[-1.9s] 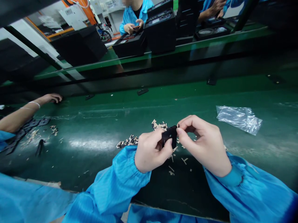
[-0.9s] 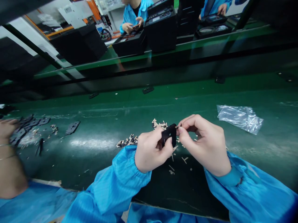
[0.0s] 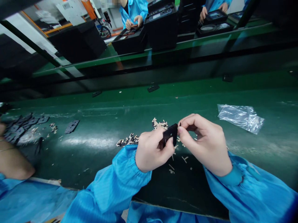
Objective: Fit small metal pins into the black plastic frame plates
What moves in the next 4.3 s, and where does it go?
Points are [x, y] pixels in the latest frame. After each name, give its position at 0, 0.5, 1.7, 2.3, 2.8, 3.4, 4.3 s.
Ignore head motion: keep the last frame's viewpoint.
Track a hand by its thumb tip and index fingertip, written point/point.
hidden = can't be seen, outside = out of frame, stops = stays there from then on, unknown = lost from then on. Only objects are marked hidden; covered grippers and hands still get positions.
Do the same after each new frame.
black plastic frame plate: [171, 134] [171, 135] [171, 137] [169, 140] [170, 140] [169, 144] [171, 140]
small metal pin: [180, 125] [179, 125] [179, 125] [181, 128] [182, 131] [181, 136] [182, 130]
left hand: [170, 138]/[166, 145] [170, 138]/[165, 146] [171, 140]/[167, 147] [172, 141]/[174, 142] [172, 142]/[173, 144] [168, 147]/[169, 144] [173, 142]/[172, 143]
right hand: [180, 128]/[183, 133] [180, 129]/[183, 132] [181, 130]/[184, 134] [183, 132]/[186, 136] [184, 135]/[187, 140] [182, 139]/[186, 146] [184, 136]/[189, 141]

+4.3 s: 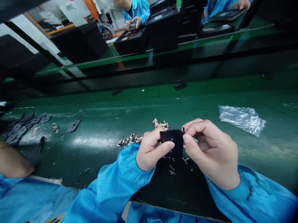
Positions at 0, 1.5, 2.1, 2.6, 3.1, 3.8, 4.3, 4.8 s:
black plastic frame plate: [172, 141] [168, 145] [166, 153] [170, 157] [161, 135] [156, 118] hidden hidden
small metal pin: [183, 131] [175, 147] hidden hidden hidden hidden hidden hidden
left hand: [173, 143]/[173, 144] [169, 150]/[166, 151] [166, 154]/[164, 158] [164, 151]/[162, 158] [159, 135]/[161, 134] [155, 121]/[158, 122] [157, 123]/[158, 124] [159, 124]/[160, 125]
right hand: [185, 137]/[190, 142] [174, 148]/[179, 154] [173, 163]/[180, 165] [174, 166]/[179, 165] [178, 130]/[180, 135] [169, 127]/[170, 127] [172, 129]/[172, 129] [173, 130]/[172, 128]

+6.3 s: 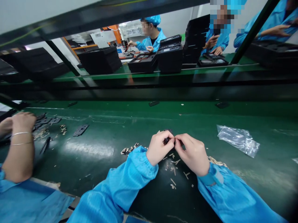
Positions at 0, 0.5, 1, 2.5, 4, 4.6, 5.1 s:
small metal pin: [175, 138] [176, 136] [175, 139] [185, 137] [180, 142] stops
left hand: [173, 140]/[174, 144] [171, 140]/[173, 144] [172, 141]/[174, 145] [174, 141]/[174, 131] [173, 147]/[164, 127] stops
right hand: [178, 140]/[175, 141] [185, 139]/[179, 140] [179, 140]/[176, 142] [186, 139]/[186, 142] [180, 140]/[183, 144] [181, 141]/[183, 146] [183, 143]/[185, 146]

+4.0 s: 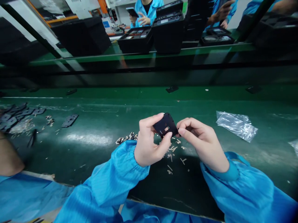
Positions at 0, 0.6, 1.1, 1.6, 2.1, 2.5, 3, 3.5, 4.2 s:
black plastic frame plate: [165, 126] [166, 125] [165, 126] [166, 128] [166, 129] [166, 134] [170, 132] stops
small metal pin: [178, 131] [178, 131] [179, 133] [181, 134] [182, 138] [180, 141] hidden hidden hidden
left hand: [170, 136]/[160, 116] [172, 137]/[162, 116] [170, 136]/[161, 115] [171, 139]/[160, 117] [170, 138]/[161, 119] [167, 138]/[162, 129] [174, 139]/[167, 123] [176, 138]/[171, 128] [174, 134]/[170, 132]
right hand: [179, 129]/[181, 134] [180, 130]/[182, 136] [181, 133]/[184, 135] [182, 134]/[185, 138] [184, 137]/[187, 142] [182, 142]/[186, 146] [181, 143]/[185, 147] [182, 139]/[184, 143] [181, 147]/[181, 136]

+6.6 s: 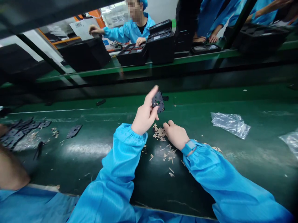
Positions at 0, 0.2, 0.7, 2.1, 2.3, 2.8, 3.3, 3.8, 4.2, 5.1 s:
black plastic frame plate: [158, 102] [167, 113] [168, 117] [173, 115] [174, 115] [174, 114] [169, 111] [179, 119] [174, 116] [182, 111]
small metal pin: hidden [171, 124] [173, 123] [178, 121] [179, 122] [178, 121] [174, 119] [182, 131] [188, 124] [193, 123]
left hand: [157, 108]/[159, 93] [165, 120]/[168, 122] [166, 123]/[167, 126] [175, 123]/[176, 126] [174, 124]/[176, 127] [173, 125]/[176, 127] [170, 122]/[171, 125] [179, 130]/[179, 133] [175, 125]/[173, 102] [174, 118]/[177, 112]
right hand: [167, 129]/[165, 130] [173, 126]/[173, 129] [175, 124]/[176, 127] [181, 123]/[178, 123] [184, 123]/[181, 125] [183, 124]/[181, 124] [191, 121]/[189, 125] [188, 128]/[185, 130] [193, 124]/[195, 128] [195, 121]/[196, 126]

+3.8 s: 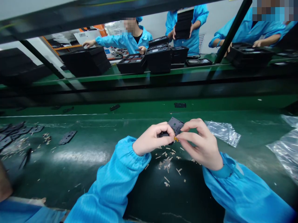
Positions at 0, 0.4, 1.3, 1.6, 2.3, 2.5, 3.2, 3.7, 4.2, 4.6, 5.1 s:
black plastic frame plate: [173, 127] [169, 124] [177, 119] [176, 129] [168, 127] stops
small metal pin: [176, 139] [181, 132] [186, 131] [187, 136] [185, 136] [185, 135] [180, 135] [180, 136] [180, 136] [180, 135] [181, 134]
left hand: [174, 138]/[174, 141] [169, 133]/[168, 111] [169, 126]/[172, 121] [174, 134]/[174, 130] [171, 135]/[168, 132] [173, 136]/[168, 134] stops
right hand: [182, 136]/[179, 138] [186, 133]/[187, 136] [187, 129]/[189, 135] [189, 138]/[191, 140] [189, 139]/[193, 142] [186, 138]/[189, 142] [181, 138]/[183, 141] [183, 134]/[184, 138] [182, 135]/[184, 138] [182, 135]/[184, 139] [184, 135]/[186, 139]

